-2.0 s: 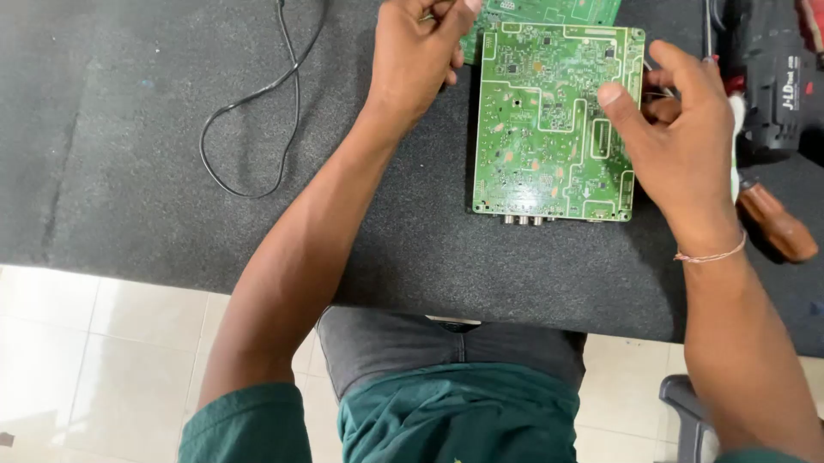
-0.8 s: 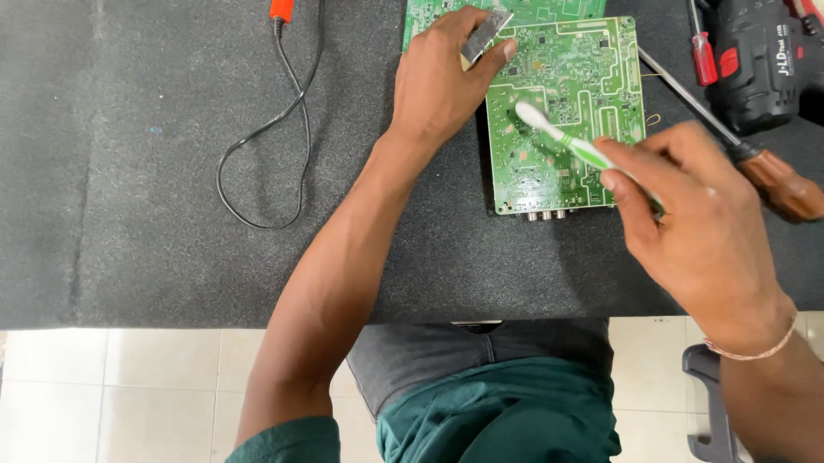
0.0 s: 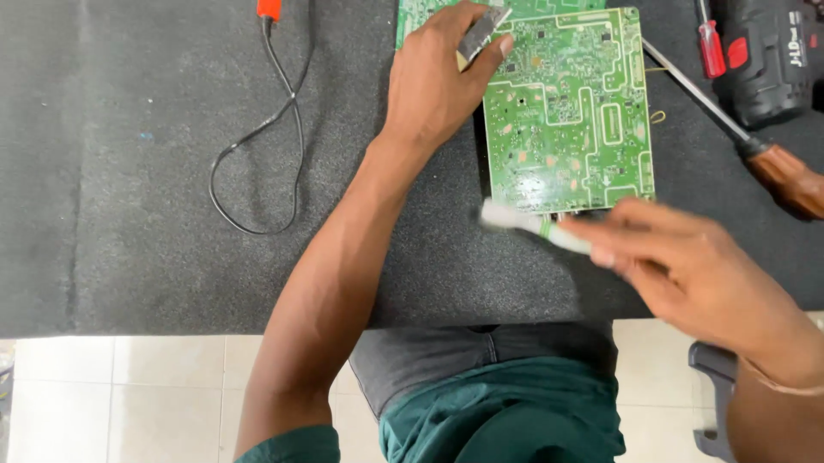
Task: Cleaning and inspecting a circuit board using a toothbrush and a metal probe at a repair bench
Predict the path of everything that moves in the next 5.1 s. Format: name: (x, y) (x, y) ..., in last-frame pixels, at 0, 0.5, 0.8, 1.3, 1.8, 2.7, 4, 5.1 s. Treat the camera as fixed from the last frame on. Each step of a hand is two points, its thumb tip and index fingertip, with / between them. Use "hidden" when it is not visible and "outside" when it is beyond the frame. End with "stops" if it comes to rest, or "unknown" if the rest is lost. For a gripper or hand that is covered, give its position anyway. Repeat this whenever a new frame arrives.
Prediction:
green and white toothbrush: (561, 234) (708, 92) (689, 114) hidden hidden hidden hidden hidden
flat metal blade: (479, 36) (492, 17) (504, 47) hidden hidden hidden hidden hidden
left hand: (505, 40)/(489, 26) (485, 28)/(495, 5) (516, 47)/(518, 40) (489, 93)/(507, 88) (493, 123)/(504, 119) (491, 120)/(517, 110) (483, 117)/(505, 110) (501, 123)/(515, 119)
right hand: (608, 260)/(562, 222) (737, 117)/(729, 77) (718, 57)/(713, 38) (544, 86)/(563, 6) (545, 77)/(564, 4) (546, 73)/(566, 9) (544, 69)/(561, 5) (550, 75)/(567, 6)

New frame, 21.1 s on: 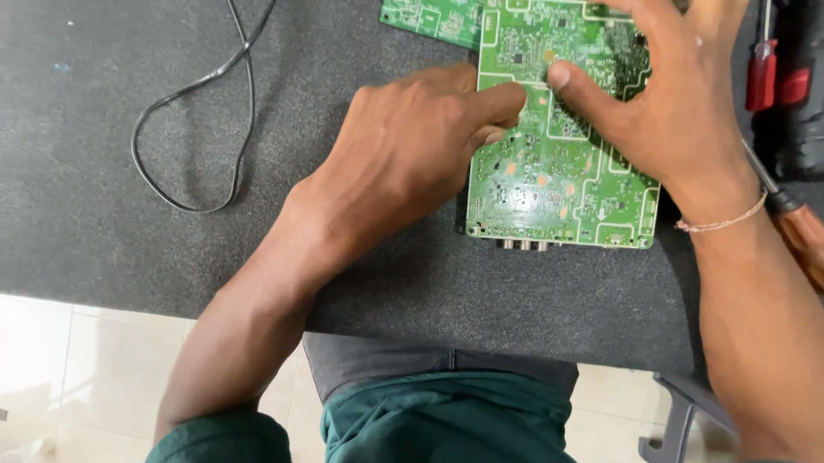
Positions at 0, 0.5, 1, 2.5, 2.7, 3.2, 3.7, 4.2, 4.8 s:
green and white toothbrush: hidden hidden hidden (727, 163) (729, 175) (591, 171) (639, 149) (637, 172) (785, 158)
flat metal blade: hidden hidden hidden (451, 15) (459, 25) stops
left hand: (496, 126)/(488, 127) (492, 126)/(489, 129) (497, 129)/(492, 126) (475, 24)/(463, 46) (484, 36)/(467, 33) (486, 42)/(471, 20) (485, 43)/(472, 20) (480, 44)/(466, 22) (489, 43)/(473, 12)

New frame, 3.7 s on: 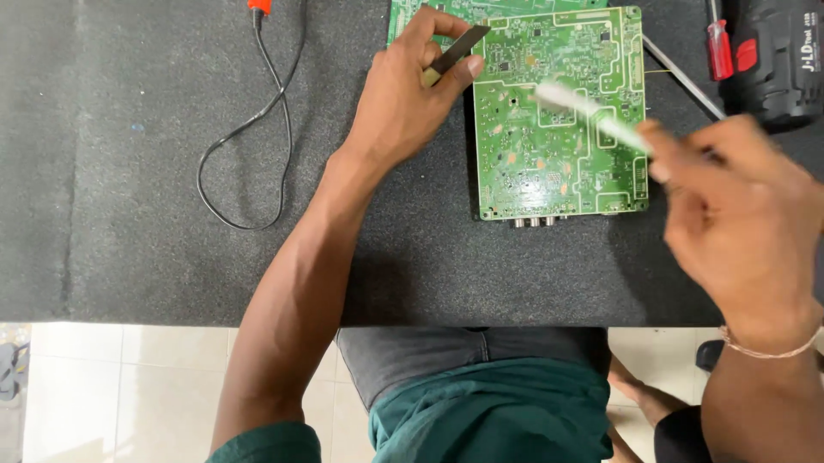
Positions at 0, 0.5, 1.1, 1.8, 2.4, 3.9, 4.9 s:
green and white toothbrush: (618, 129) (617, 146) (745, 119) (699, 176) hidden hidden hidden
flat metal blade: (456, 53) (452, 58) (452, 55) (475, 81) hidden hidden hidden
left hand: (476, 62)/(463, 47) (472, 64)/(458, 49) (479, 62)/(463, 41) (496, 87)/(468, 44) (527, 115)/(520, 87) (495, 123)/(511, 120) (499, 128)/(516, 121)
right hand: (695, 169)/(652, 129) (688, 187)/(625, 167) (775, 177)/(771, 136) (579, 37)/outside (555, 63)/(615, 10) (543, 83)/(617, 5) (545, 82)/(620, 5)

